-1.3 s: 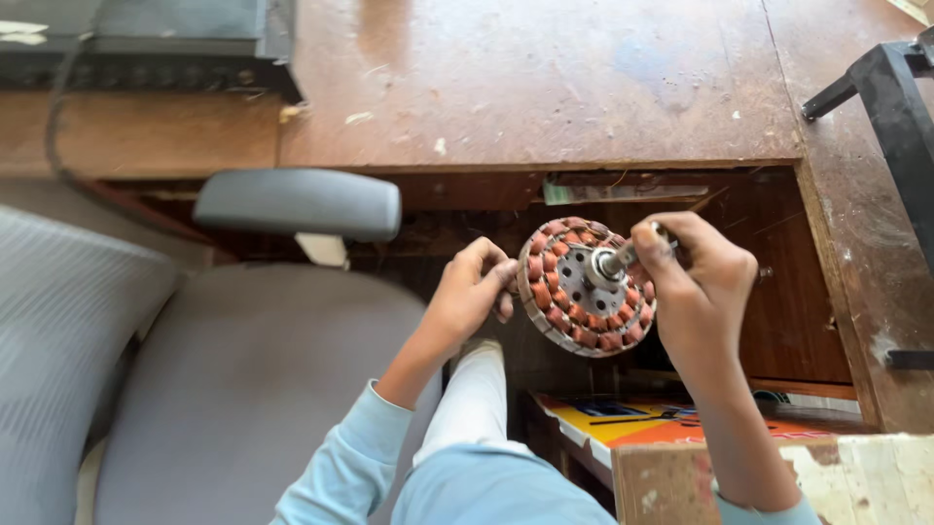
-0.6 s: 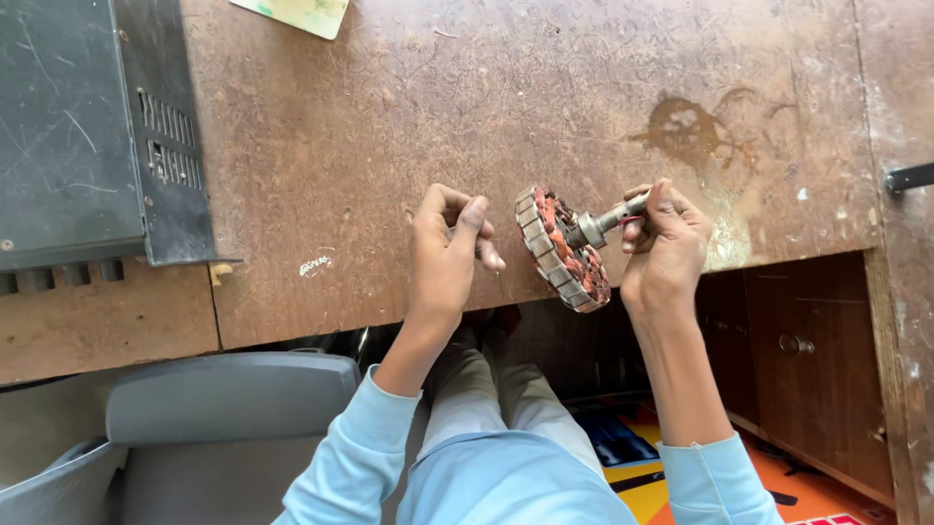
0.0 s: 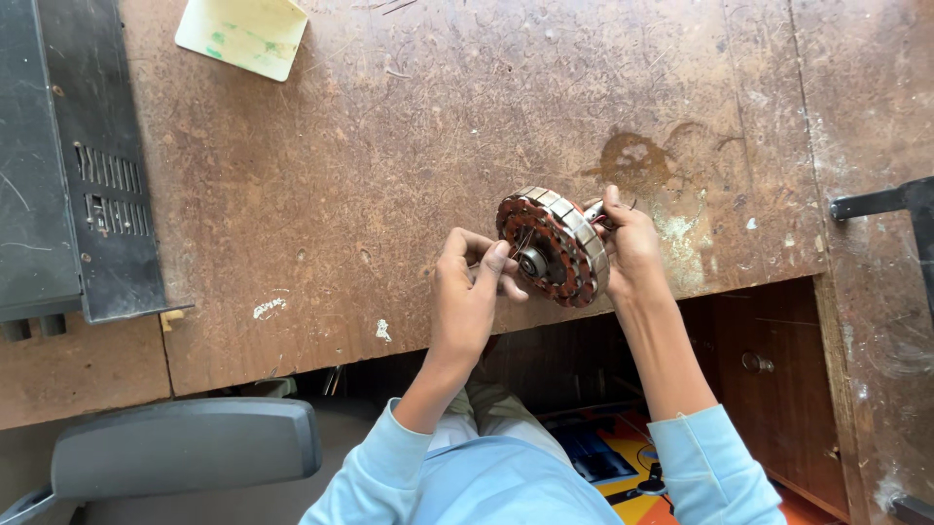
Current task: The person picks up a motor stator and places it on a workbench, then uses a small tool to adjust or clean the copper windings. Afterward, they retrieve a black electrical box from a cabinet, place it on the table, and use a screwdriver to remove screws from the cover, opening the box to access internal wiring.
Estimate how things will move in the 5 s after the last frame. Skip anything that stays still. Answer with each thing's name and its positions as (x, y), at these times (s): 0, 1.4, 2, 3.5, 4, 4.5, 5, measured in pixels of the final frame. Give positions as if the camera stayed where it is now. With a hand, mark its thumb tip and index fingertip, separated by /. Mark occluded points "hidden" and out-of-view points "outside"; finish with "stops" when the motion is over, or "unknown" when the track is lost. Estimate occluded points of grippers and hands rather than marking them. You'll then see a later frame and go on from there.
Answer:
round motor stator with copper windings: (552, 248) (562, 244) (547, 239) (530, 232) (530, 241) stops
left hand: (502, 242)/(499, 253) (538, 266)/(532, 276) (500, 235)/(506, 250) (519, 181)/(537, 169) (557, 207)/(571, 189) (565, 211)/(569, 199) (561, 205)/(561, 191)
right hand: (611, 181)/(592, 202) (618, 253)/(631, 230) (587, 253)/(591, 226) (531, 228)/(539, 220) (539, 240)/(544, 237) (538, 246)/(541, 247) (538, 244)/(540, 247)

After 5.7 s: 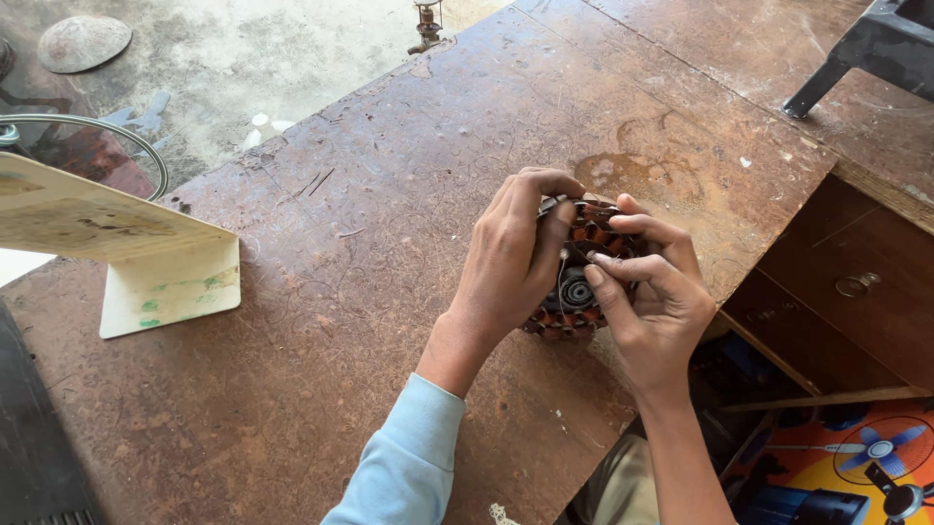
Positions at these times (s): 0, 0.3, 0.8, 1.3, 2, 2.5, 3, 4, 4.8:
left hand: (567, 201)/(567, 186) (581, 220)/(576, 202) (582, 216)/(577, 202) (563, 194)/(566, 187) (585, 246)/(570, 209) (583, 237)/(576, 226) (577, 231)/(578, 215) (565, 232)/(561, 224) (561, 239)/(566, 220)
right hand: (589, 269)/(595, 267) (584, 269)/(591, 267) (581, 272)/(586, 271) (601, 269)/(603, 266) (631, 269)/(631, 268) (664, 302)/(665, 307) (583, 246)/(600, 217) (577, 321)/(644, 243) (544, 263)/(551, 251)

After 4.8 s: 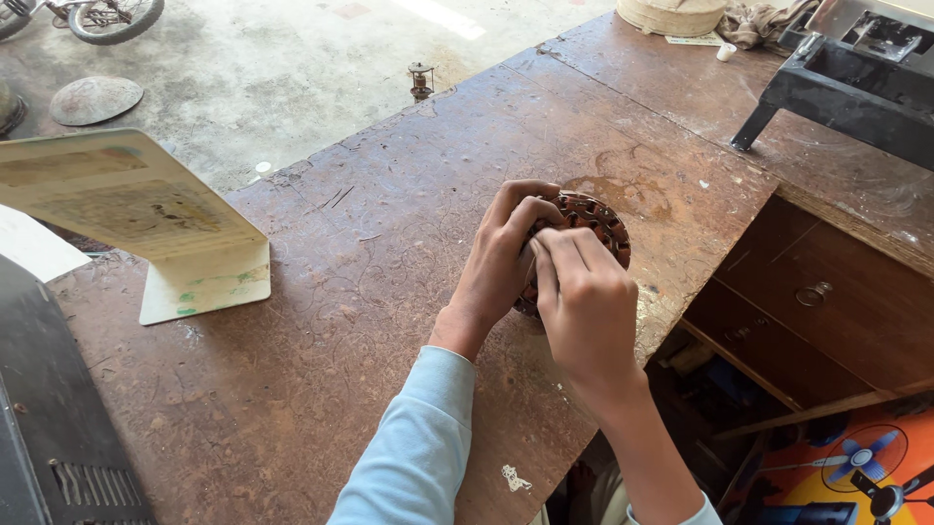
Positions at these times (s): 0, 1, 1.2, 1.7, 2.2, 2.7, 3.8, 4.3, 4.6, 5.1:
left hand: (550, 233)/(553, 215) (556, 234)/(544, 222) (555, 228)/(553, 219) (566, 229)/(554, 221) (570, 236)/(567, 203) (567, 234)/(561, 223) (562, 241)/(564, 227) (578, 235)/(579, 220) (580, 230)/(586, 214) (578, 238)/(587, 217)
right hand: (537, 245)/(542, 236) (534, 237)/(549, 213) (545, 236)/(548, 224) (612, 266)/(618, 256) (542, 243)/(554, 207) (563, 249)/(561, 237) (549, 251)/(560, 231) (573, 229)/(581, 210) (580, 228)/(591, 212) (561, 234)/(570, 220)

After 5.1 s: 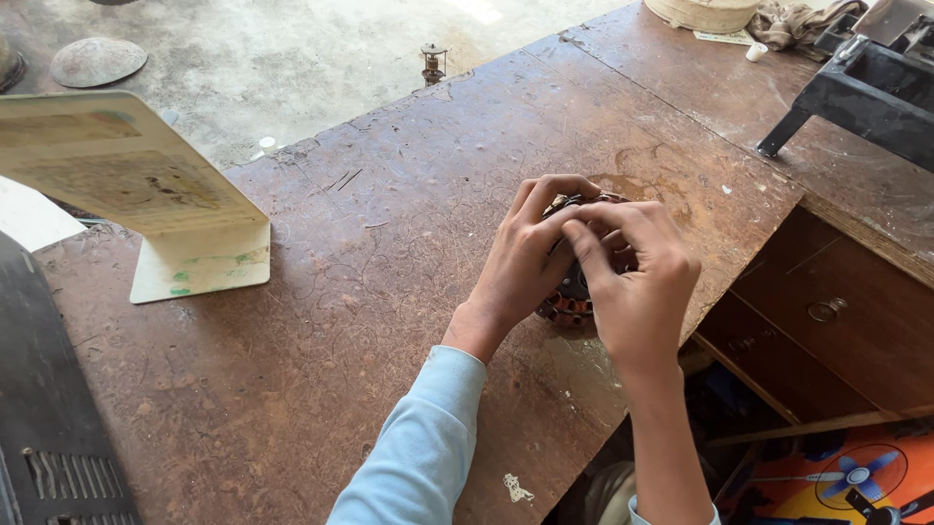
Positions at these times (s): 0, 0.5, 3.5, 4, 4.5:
round motor stator with copper windings: (591, 258) (591, 260) hidden hidden (551, 187)
right hand: (575, 227)/(585, 212) (636, 215)/(623, 212) unknown

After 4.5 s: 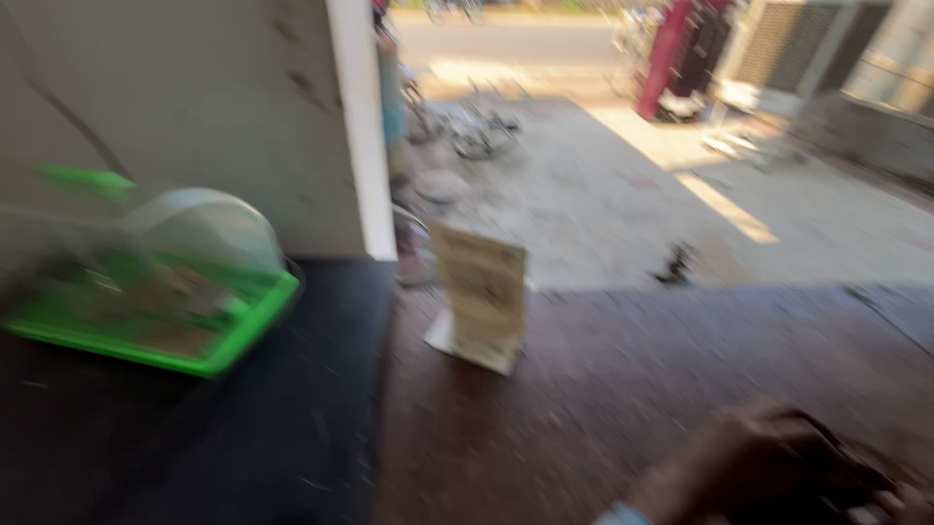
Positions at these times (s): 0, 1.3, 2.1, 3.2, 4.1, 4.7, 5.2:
round motor stator with copper windings: (832, 481) outside outside outside stops
left hand: (853, 467)/(844, 447) (866, 524)/(868, 501) (837, 509)/(838, 498) (833, 485)/(823, 474) (840, 496)/(829, 481) (840, 495)/(825, 476) (822, 484)/(822, 441)

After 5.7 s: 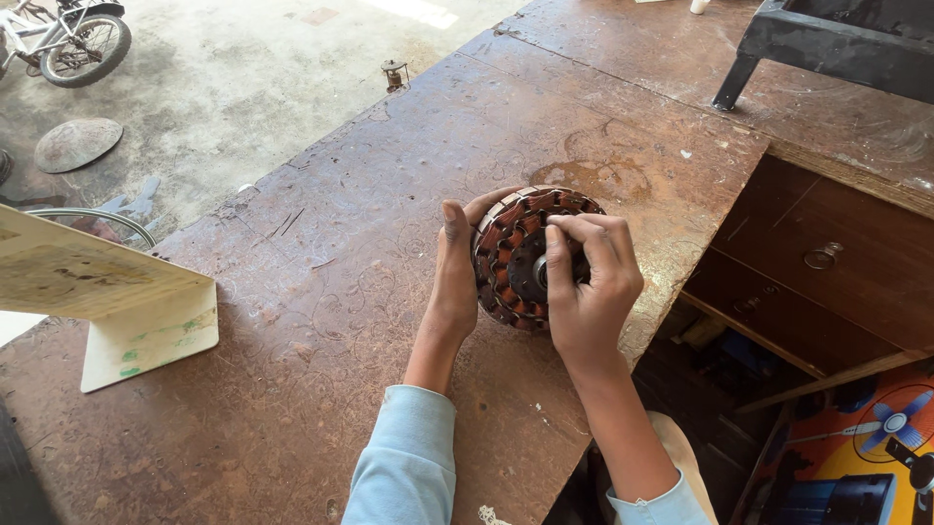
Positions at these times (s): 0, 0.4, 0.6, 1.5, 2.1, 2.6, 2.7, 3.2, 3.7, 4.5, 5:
left hand: (446, 203)/(515, 192) (452, 206)/(514, 194) (452, 205)/(516, 192) (529, 232)/(521, 191) stops
right hand: (553, 228)/(555, 221) (555, 225)/(557, 222) (559, 224)/(562, 220) (566, 226)/(567, 224) (568, 225)/(570, 222) (550, 232)/(554, 224) (550, 230)/(555, 221) (530, 240)/(548, 223) (540, 232)/(545, 216) (580, 258)/(569, 251) (583, 248)/(607, 227)

